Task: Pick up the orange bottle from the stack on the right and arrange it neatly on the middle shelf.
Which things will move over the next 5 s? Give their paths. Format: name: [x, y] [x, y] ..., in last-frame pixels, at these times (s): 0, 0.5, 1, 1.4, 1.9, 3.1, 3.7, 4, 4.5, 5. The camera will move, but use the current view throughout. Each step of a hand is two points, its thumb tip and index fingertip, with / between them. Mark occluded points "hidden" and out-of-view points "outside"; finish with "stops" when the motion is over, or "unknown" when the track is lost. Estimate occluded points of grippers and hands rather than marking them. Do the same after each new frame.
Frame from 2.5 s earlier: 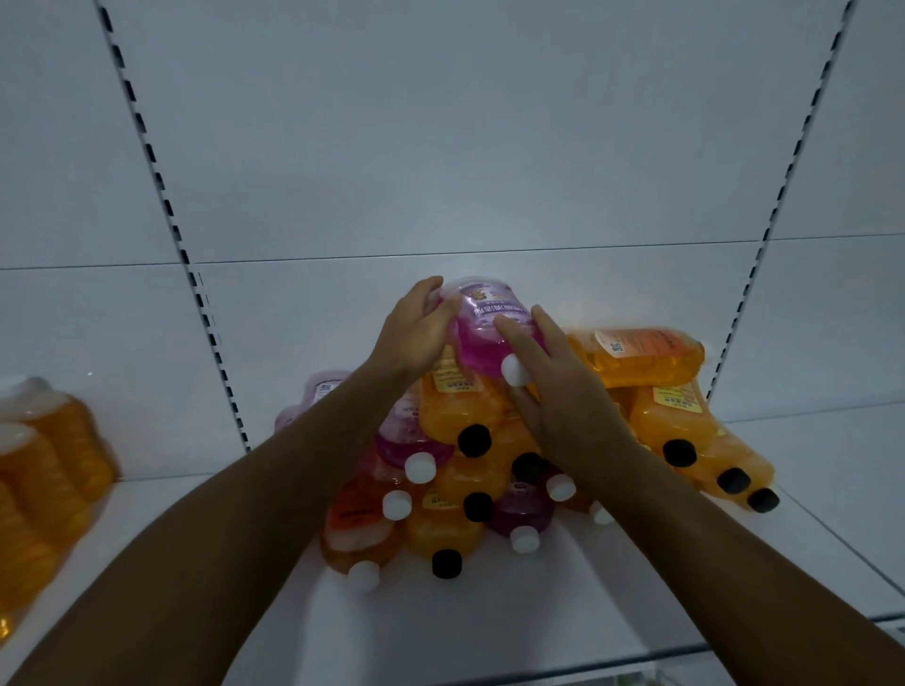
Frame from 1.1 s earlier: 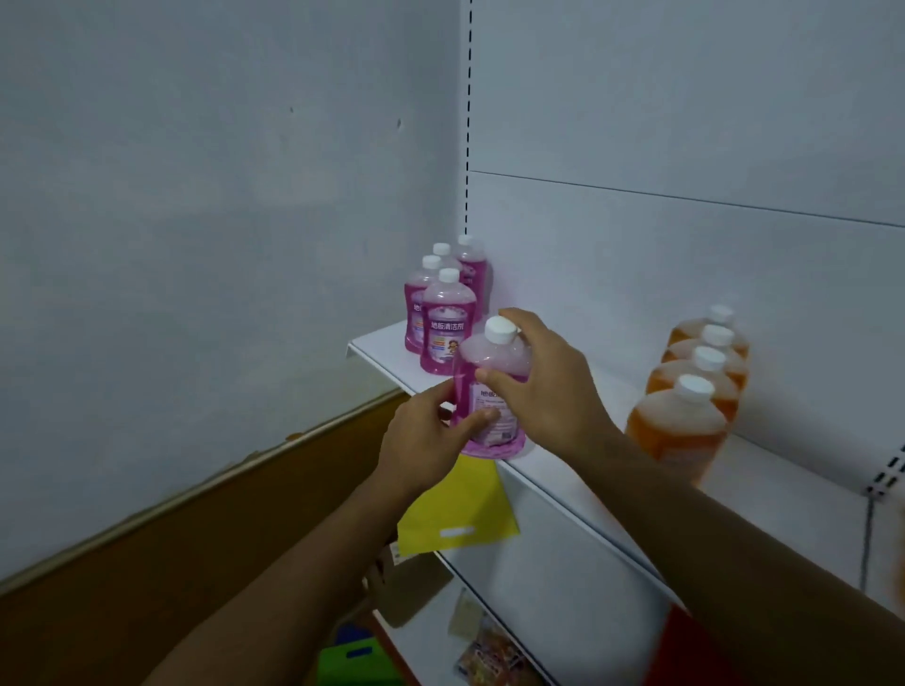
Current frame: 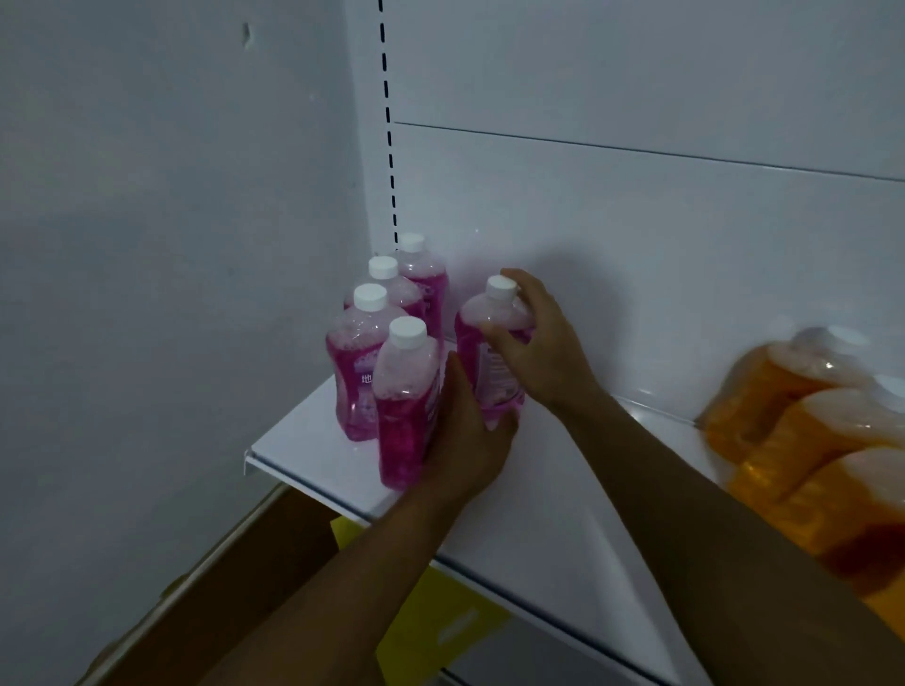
pink bottle with white cap: [493, 351] [501, 331] [512, 333] stops
left hand: [515, 396]/[483, 337] [520, 399]/[460, 342] [619, 559]/[591, 501] outside outside outside unknown
right hand: [478, 326]/[500, 278] [493, 323]/[536, 259] [597, 451]/[633, 374] outside unknown

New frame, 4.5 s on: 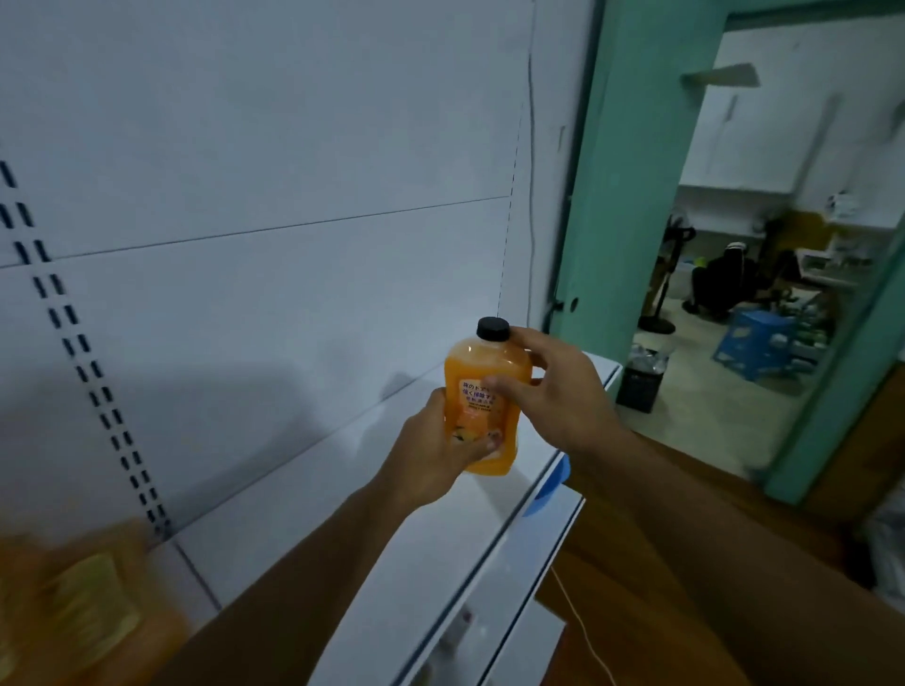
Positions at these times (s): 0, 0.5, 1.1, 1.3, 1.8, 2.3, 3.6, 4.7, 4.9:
orange bottle with black cap: [485, 399] [522, 311] [499, 303] [502, 302] hidden hidden hidden hidden hidden
left hand: [502, 431]/[473, 391] [527, 334]/[507, 318] [502, 326]/[488, 313] [502, 328]/[484, 320] [369, 410]/[332, 401] outside unknown
right hand: [485, 375]/[489, 323] [525, 296]/[521, 268] [502, 292]/[496, 270] [501, 291]/[503, 249] [356, 353]/[338, 311] [45, 557]/outside outside unknown

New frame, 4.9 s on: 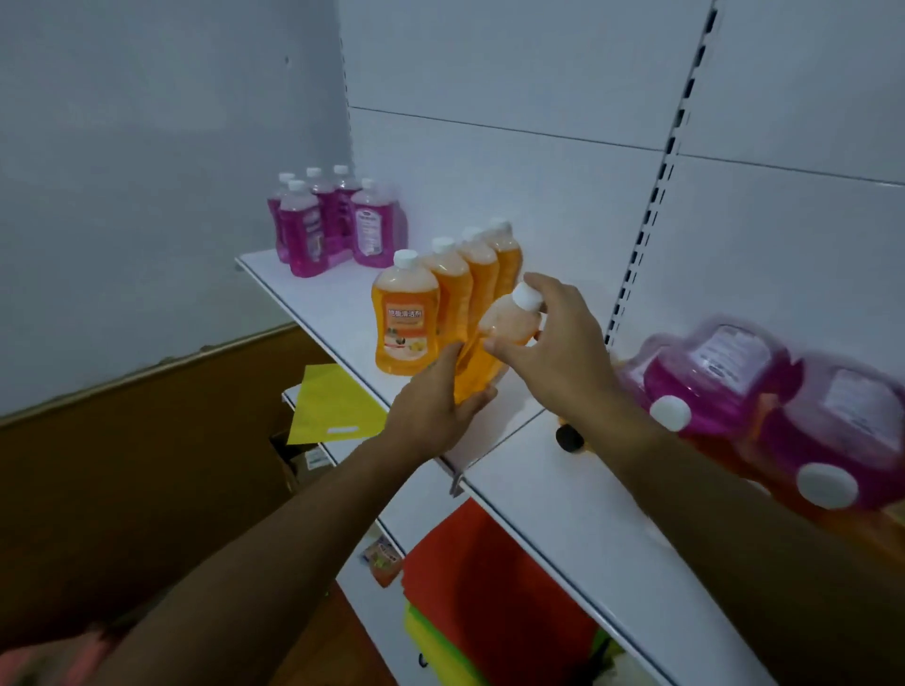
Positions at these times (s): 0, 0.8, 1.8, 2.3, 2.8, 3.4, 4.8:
orange bottle with white cap: [495, 342] [531, 292] [525, 288] stops
pink bottle with white cap: [714, 375] [714, 375] [708, 368] [702, 353] [453, 326] [260, 279] [250, 223]
left hand: [495, 382]/[471, 336] [531, 332]/[520, 317] [701, 467]/[722, 342] [678, 411]/[705, 338] [445, 290]/[437, 288] [250, 280]/[236, 255] [243, 243]/[219, 222]
right hand: [485, 333]/[525, 267] [512, 287]/[544, 238] [723, 339]/[735, 303] [714, 388]/[741, 341] [439, 376]/[470, 322] [241, 310]/[268, 287] [250, 271]/[266, 251]

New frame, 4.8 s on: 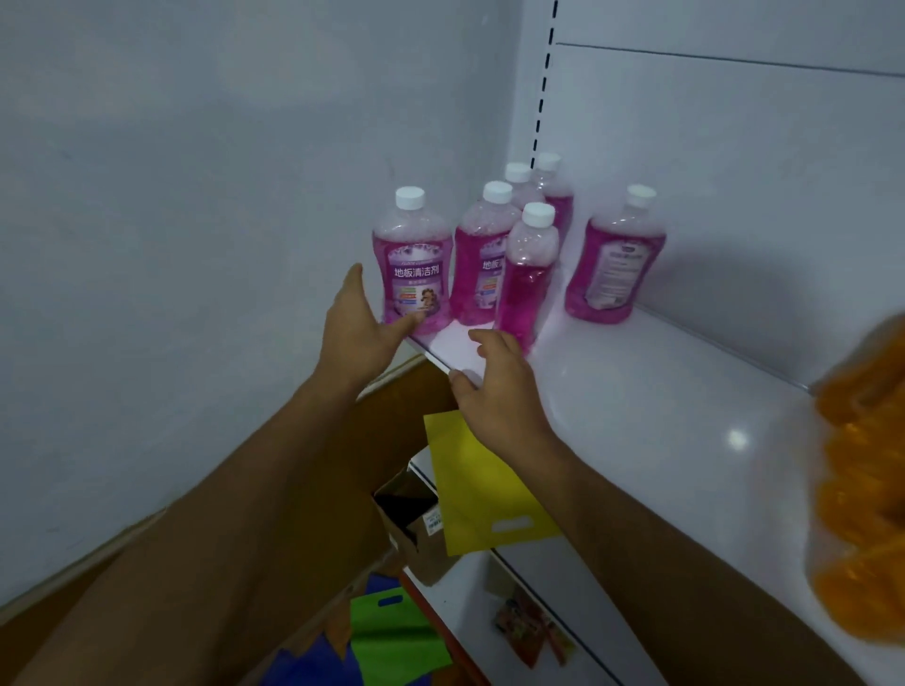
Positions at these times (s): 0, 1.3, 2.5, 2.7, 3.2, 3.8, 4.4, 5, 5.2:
pink bottle with white cap: outside outside outside outside [588, 493] [496, 311] [506, 297] stops

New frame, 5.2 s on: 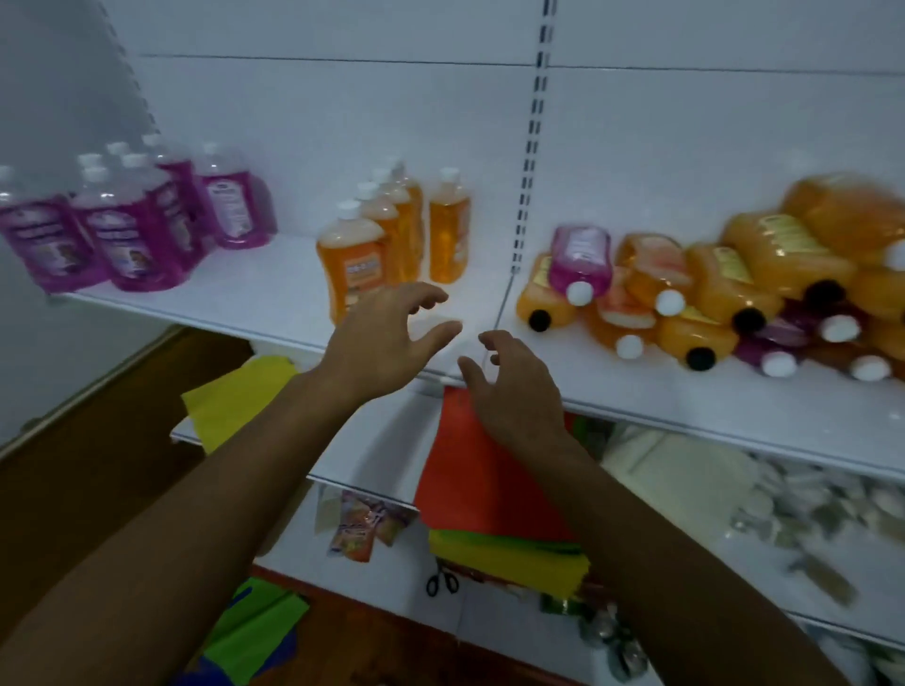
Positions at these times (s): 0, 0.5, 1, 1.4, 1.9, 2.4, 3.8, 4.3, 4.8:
pink bottle with white cap: [580, 262] [589, 259] [584, 247] [512, 261] [277, 342] [194, 258] [234, 215] stops
left hand: [460, 323]/[445, 295] [611, 304]/[620, 230] [594, 273]/[597, 224] [540, 264]/[525, 231] [264, 297]/[231, 287] [182, 245]/[150, 198] [231, 256]/[213, 218] [500, 338]/[478, 289] [653, 326]/[651, 259]
right hand: [462, 352]/[479, 329] [651, 302]/[671, 277] [616, 270]/[625, 252] [522, 322]/[558, 265] [267, 411]/[307, 358] [193, 296]/[225, 284] [231, 323]/[248, 295] [498, 394]/[510, 357] [678, 352]/[694, 321]

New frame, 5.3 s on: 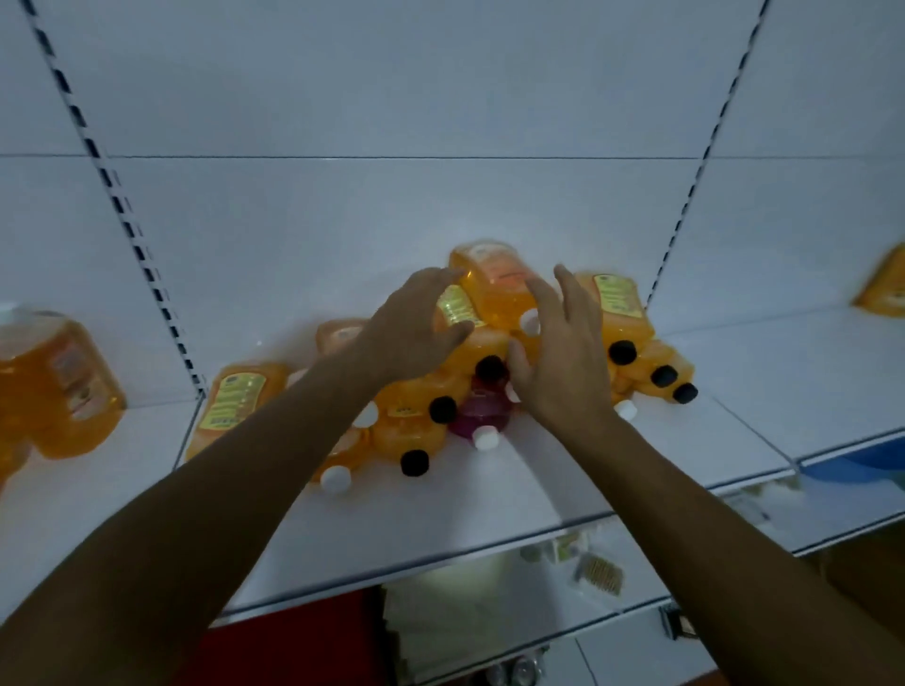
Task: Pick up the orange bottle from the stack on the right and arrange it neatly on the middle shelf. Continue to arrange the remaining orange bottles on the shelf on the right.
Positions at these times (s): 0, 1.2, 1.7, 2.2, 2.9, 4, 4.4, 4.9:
orange bottle with white cap: [498, 283] [105, 424] [10, 459] outside [3, 444] [3, 444] hidden hidden
orange bottle with black cap: [233, 406] [233, 406] [233, 406] [233, 406] [234, 416] [585, 339] [901, 372] outside
left hand: [471, 320]/[461, 265] [132, 454]/[44, 389] [24, 466]/outside [50, 513]/[23, 493] [270, 475]/[231, 400] [583, 393]/[560, 345] [891, 416]/[866, 374] outside
right hand: [521, 337]/[534, 281] [127, 436]/[93, 368] outside outside [247, 393]/[231, 359] [634, 290]/[611, 304] outside outside

